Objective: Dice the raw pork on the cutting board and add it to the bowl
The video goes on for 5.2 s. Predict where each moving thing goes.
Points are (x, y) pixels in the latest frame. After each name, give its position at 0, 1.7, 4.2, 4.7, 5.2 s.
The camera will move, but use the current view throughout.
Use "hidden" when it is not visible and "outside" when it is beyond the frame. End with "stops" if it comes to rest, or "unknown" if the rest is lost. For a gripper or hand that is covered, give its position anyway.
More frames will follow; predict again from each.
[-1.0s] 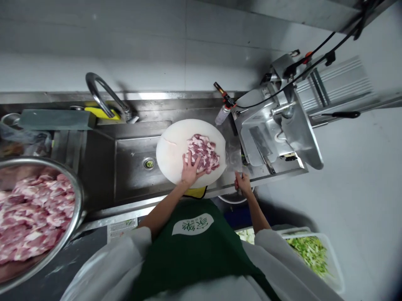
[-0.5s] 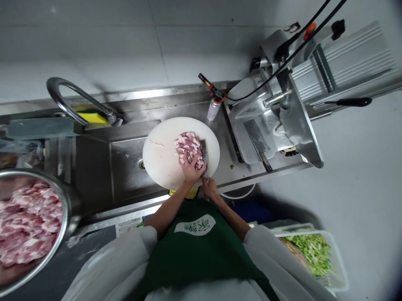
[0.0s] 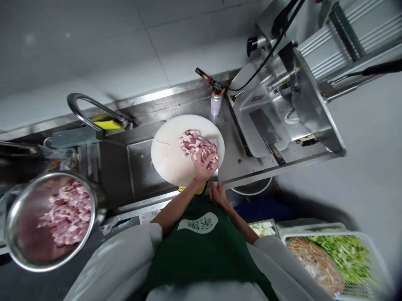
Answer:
steel cleaver: hidden (212, 165) (193, 172) (217, 169) (215, 158)

